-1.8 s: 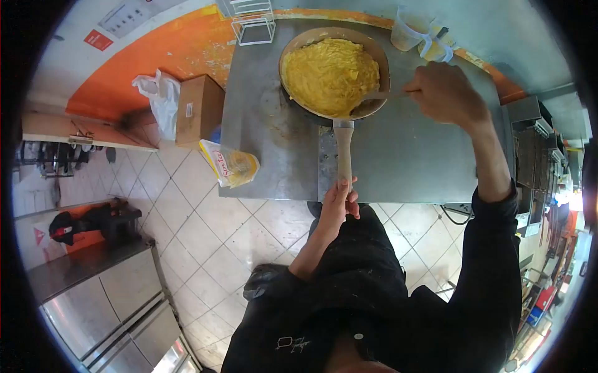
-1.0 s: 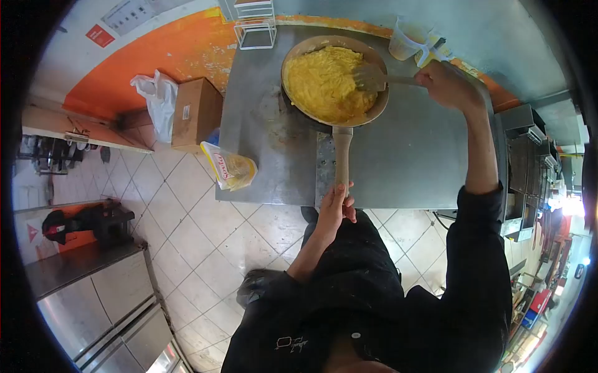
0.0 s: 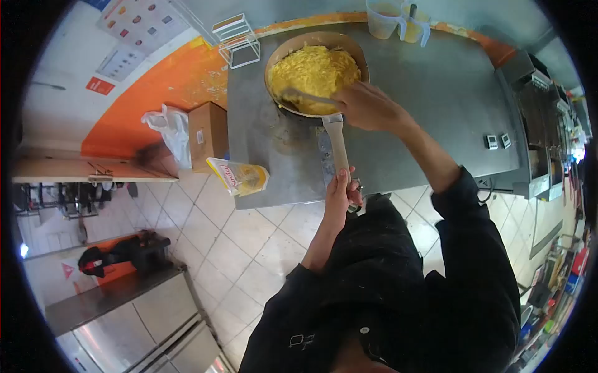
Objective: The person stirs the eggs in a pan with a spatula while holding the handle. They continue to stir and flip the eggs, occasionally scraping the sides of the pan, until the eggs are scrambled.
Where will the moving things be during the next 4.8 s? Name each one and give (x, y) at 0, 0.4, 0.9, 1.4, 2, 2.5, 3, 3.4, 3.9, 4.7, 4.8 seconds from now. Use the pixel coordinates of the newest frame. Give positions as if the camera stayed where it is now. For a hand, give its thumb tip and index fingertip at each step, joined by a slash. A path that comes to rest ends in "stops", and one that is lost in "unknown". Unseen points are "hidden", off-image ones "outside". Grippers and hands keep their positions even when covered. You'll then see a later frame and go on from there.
tan frying pan with beige handle: (318, 79) (321, 80) (318, 81) (314, 83) (309, 86) (306, 89) (305, 89) (305, 89) (307, 89) (309, 85) (310, 85)
gray slotted spatula: (315, 99) (337, 63) (343, 97) (337, 95) (326, 86) (334, 91) (318, 89) (326, 101) (336, 76) (335, 61) (327, 57)
yellow scrambled eggs: (313, 76) (320, 81) (319, 78) (309, 79) (306, 83) (301, 87) (303, 85) (299, 87) (309, 82) stops
right hand: (345, 102)/(341, 104) (359, 72)/(355, 66) (362, 112)/(361, 107) (361, 99)/(360, 96) (352, 93)/(345, 87) (353, 91)/(353, 87) (348, 91)/(349, 88) (348, 94)/(346, 90) (353, 82)/(353, 79) (358, 55)/(353, 53) (348, 52)/(349, 54)

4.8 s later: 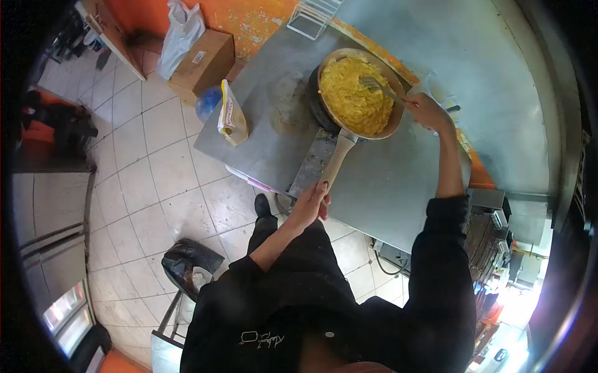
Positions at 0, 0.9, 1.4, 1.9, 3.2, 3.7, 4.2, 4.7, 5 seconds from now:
gray slotted spatula: (389, 92) (376, 79) (415, 118) (370, 92) (387, 126) (375, 119) (371, 131) (385, 123) (385, 125)
yellow scrambled eggs: (355, 94) (357, 95) (363, 99) (354, 93) (367, 98) (372, 100) (377, 101) (378, 100) (383, 103)
left hand: (324, 182)/(329, 189) (324, 182)/(329, 189) (326, 183)/(332, 185) (326, 183)/(331, 185) (326, 183)/(331, 184) (328, 186)/(330, 185) (286, 206)/(285, 204) (299, 206)/(295, 202) (292, 203)/(292, 203)
right hand: (408, 104)/(404, 104) (393, 91)/(391, 96) (443, 135)/(431, 125) (387, 107)/(381, 102) (393, 148)/(391, 131) (388, 140)/(386, 137) (391, 151)/(380, 139) (405, 138)/(401, 132) (402, 142)/(396, 136)

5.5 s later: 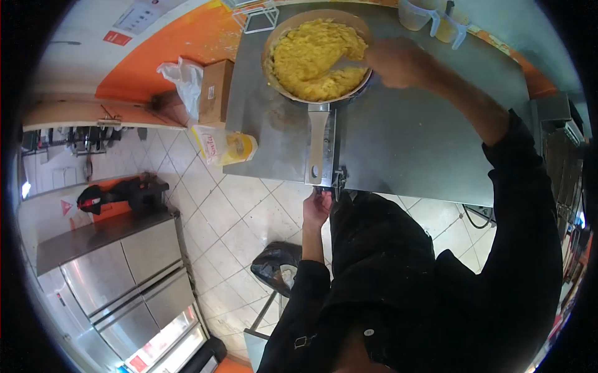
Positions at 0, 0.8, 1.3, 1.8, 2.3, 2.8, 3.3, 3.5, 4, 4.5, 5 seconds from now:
gray slotted spatula: (355, 63) (298, 47) (354, 33) (315, 89) (339, 69) (342, 48) (351, 27) (338, 20) (330, 63) (315, 41) (340, 50)
yellow scrambled eggs: (316, 58) (314, 67) (309, 61) (275, 69) (296, 64) (308, 62) (302, 64) (311, 62) (304, 65) stops
left hand: (310, 187)/(320, 188) (322, 168)/(329, 160) (315, 197)/(316, 205) (321, 188)/(325, 191) (321, 190)/(315, 192) (323, 163)/(325, 156) (319, 147)/(334, 146) stops
right hand: (387, 65)/(381, 63) (332, 53)/(331, 56) (380, 32)/(382, 34) (344, 91)/(335, 82) (365, 71)/(357, 65) (363, 51)/(362, 52) (379, 15)/(374, 16) (352, 13)/(353, 17) (356, 70)/(352, 64) (339, 45)/(343, 48) (366, 56)/(354, 46)

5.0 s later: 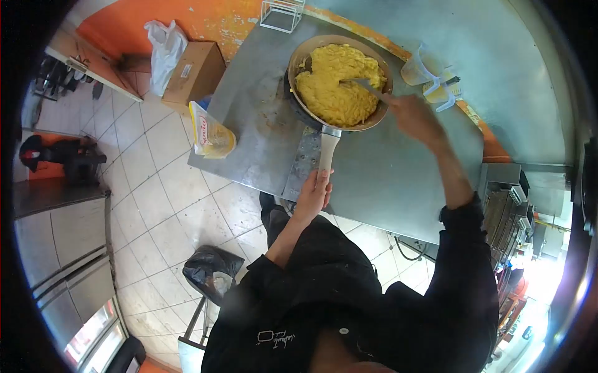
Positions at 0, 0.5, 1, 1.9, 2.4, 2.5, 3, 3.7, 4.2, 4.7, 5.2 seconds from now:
gray slotted spatula: (374, 90) (376, 94) (363, 65) (349, 89) (346, 68) (330, 80) (371, 97) (390, 103) (343, 87) (348, 107) (366, 101)
yellow scrambled eggs: (337, 85) (334, 82) (332, 82) (332, 86) (335, 88) (331, 90) (334, 87) (325, 85) (326, 84) (331, 82) (336, 86)
right hand: (395, 106)/(386, 92) (405, 107)/(398, 100) (378, 71)/(378, 74) (366, 107)/(361, 97) (362, 78)/(359, 77) (354, 97)/(351, 95) (391, 111)/(386, 103) (415, 112)/(405, 101) (365, 101)/(358, 94) (376, 122)/(368, 110) (393, 116)/(378, 101)

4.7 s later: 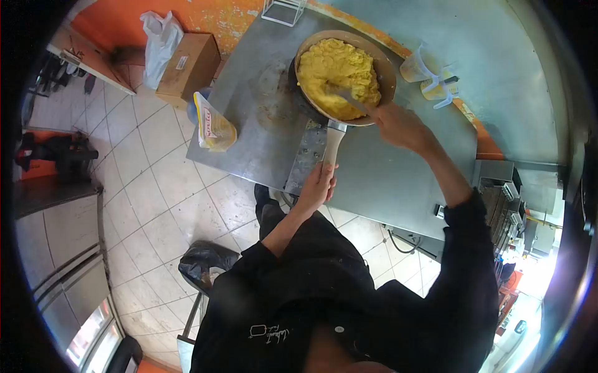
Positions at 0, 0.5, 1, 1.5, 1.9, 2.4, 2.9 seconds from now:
gray slotted spatula: (355, 103) (373, 97) (387, 99) (395, 98) (385, 113) (317, 131) (249, 152)
yellow scrambled eggs: (337, 77) (342, 81) (349, 80) (355, 80) stops
left hand: (330, 163)/(337, 165) (332, 163)/(338, 166) (332, 163)/(338, 165) (331, 167)/(333, 169) (306, 168)/(306, 162) (314, 161)/(323, 164) (245, 173)/(250, 176)
right hand: (383, 118)/(374, 106) (399, 113)/(384, 98) (414, 117)/(403, 111) (414, 126)/(413, 118) (379, 152)/(380, 152) (317, 175)/(309, 176) (327, 144)/(324, 158)

